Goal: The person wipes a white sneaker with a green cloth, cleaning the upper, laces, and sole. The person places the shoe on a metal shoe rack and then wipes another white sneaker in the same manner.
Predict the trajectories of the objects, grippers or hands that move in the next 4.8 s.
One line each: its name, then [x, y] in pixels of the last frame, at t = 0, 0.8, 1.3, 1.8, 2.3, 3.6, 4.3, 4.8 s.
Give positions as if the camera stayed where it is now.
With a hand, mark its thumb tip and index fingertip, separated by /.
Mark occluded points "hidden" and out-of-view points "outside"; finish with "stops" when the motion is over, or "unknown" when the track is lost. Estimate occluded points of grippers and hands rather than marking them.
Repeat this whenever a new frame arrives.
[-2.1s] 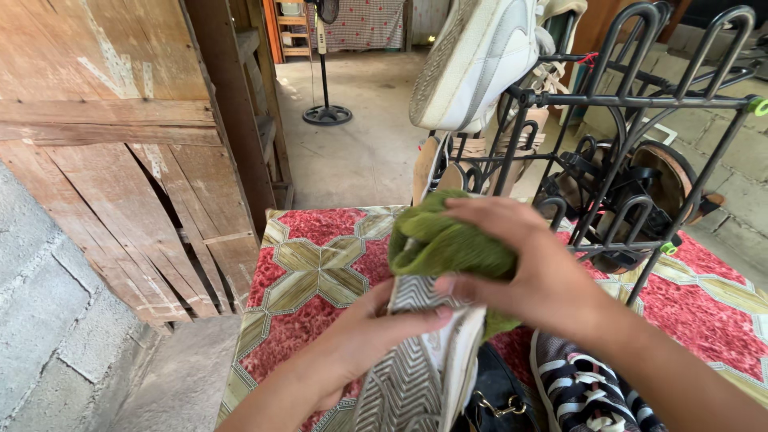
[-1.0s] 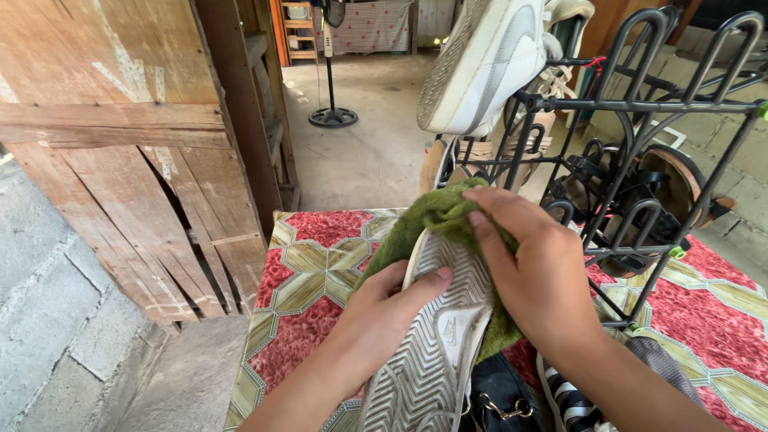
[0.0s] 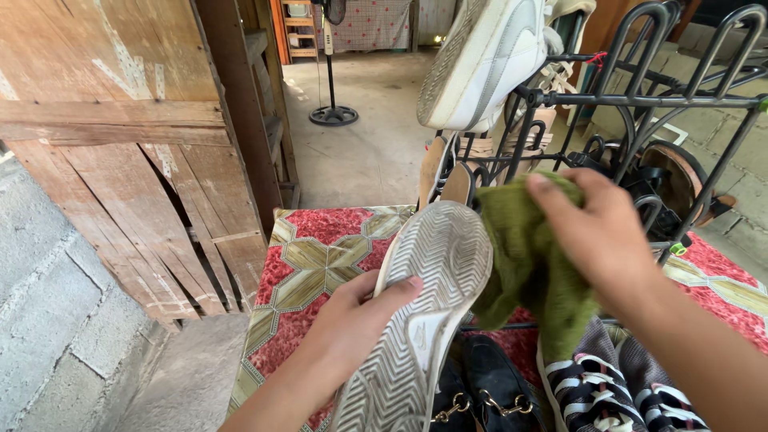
white sneaker with grey trim: [414, 336] [445, 345] [439, 345] [426, 324] [417, 320] [432, 331] [447, 332] [447, 333]
green cloth: [530, 254] [497, 274] [474, 244] [457, 227] [435, 224] [445, 227] [480, 245] [476, 246]
left hand: [418, 281]/[419, 282] [448, 289]/[447, 297] [437, 278]/[449, 290] [424, 248]/[422, 236] [427, 273]/[411, 227] [458, 287]/[434, 213] [459, 304]/[443, 216] [458, 301]/[438, 217]
right hand: [535, 191]/[536, 195] [471, 226]/[476, 189] [455, 240]/[470, 188] [438, 232]/[452, 188] [416, 227]/[423, 175] [428, 234]/[442, 194] [464, 182]/[460, 184] [456, 186]/[455, 190]

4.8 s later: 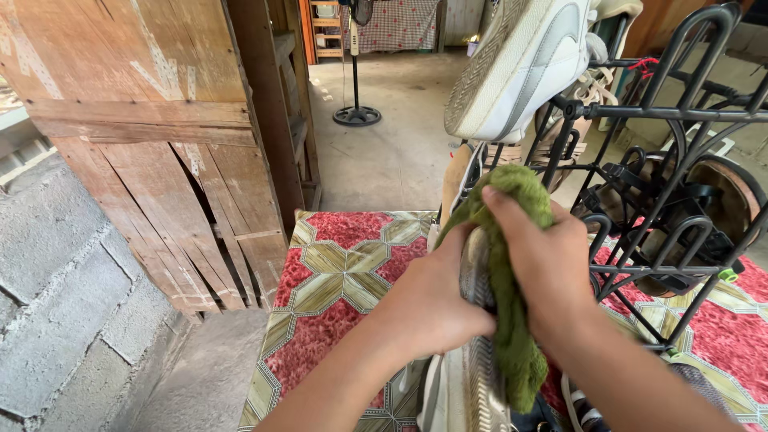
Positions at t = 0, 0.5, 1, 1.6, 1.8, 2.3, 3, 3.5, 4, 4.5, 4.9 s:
white sneaker with grey trim: [473, 354] [472, 338] [442, 323] [452, 303] [451, 301] [451, 295] [434, 312] [426, 293] [411, 280] [407, 260] [392, 260]
green cloth: [506, 264] [514, 266] [495, 272] [525, 305] [510, 276] [513, 271] [527, 337] [506, 340] [499, 307] [464, 314] [448, 325]
left hand: [486, 322]/[466, 231] [489, 323]/[466, 222] [476, 308]/[446, 242] [472, 276]/[450, 227] [471, 273]/[456, 221] [471, 271]/[457, 216] [397, 230]/[380, 239] [459, 268]/[349, 266] [412, 229]/[366, 260] [408, 207]/[378, 254] [391, 203]/[361, 255]
right hand: [487, 201]/[485, 204] [494, 194]/[491, 199] [490, 233]/[480, 228] [509, 265]/[496, 253] [517, 239]/[502, 235] [518, 235]/[499, 236] [479, 332]/[482, 291] [467, 328]/[483, 292] [474, 267]/[516, 205] [446, 281]/[456, 230] [430, 308]/[436, 259]

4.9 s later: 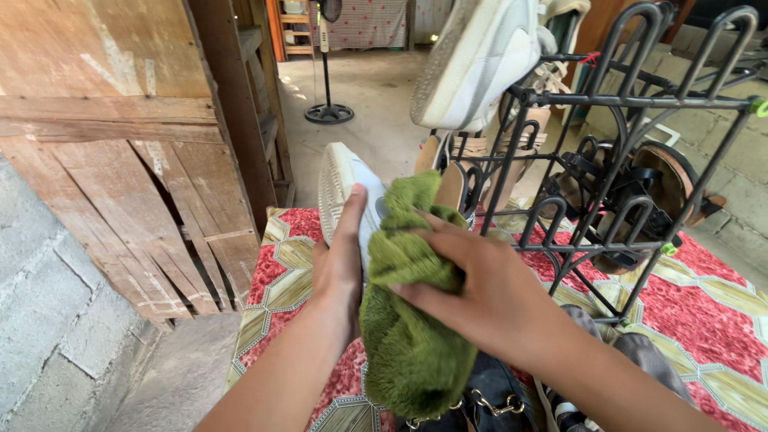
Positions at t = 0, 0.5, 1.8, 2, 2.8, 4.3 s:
white sneaker with grey trim: [364, 246] [349, 230] [350, 222] [360, 205] [363, 207] [374, 233]
green cloth: [414, 300] [405, 301] [398, 304] [410, 308] [416, 307] [425, 285]
left hand: [359, 189]/[333, 244] [350, 192]/[387, 231] [349, 202]/[384, 236] [356, 202]/[387, 236] [360, 205]/[388, 242] [380, 203]/[435, 241]
right hand: [397, 284]/[403, 239] [383, 279]/[393, 243] [391, 277]/[393, 225] [391, 270]/[396, 221] [397, 264]/[405, 224] [412, 255]/[422, 200]

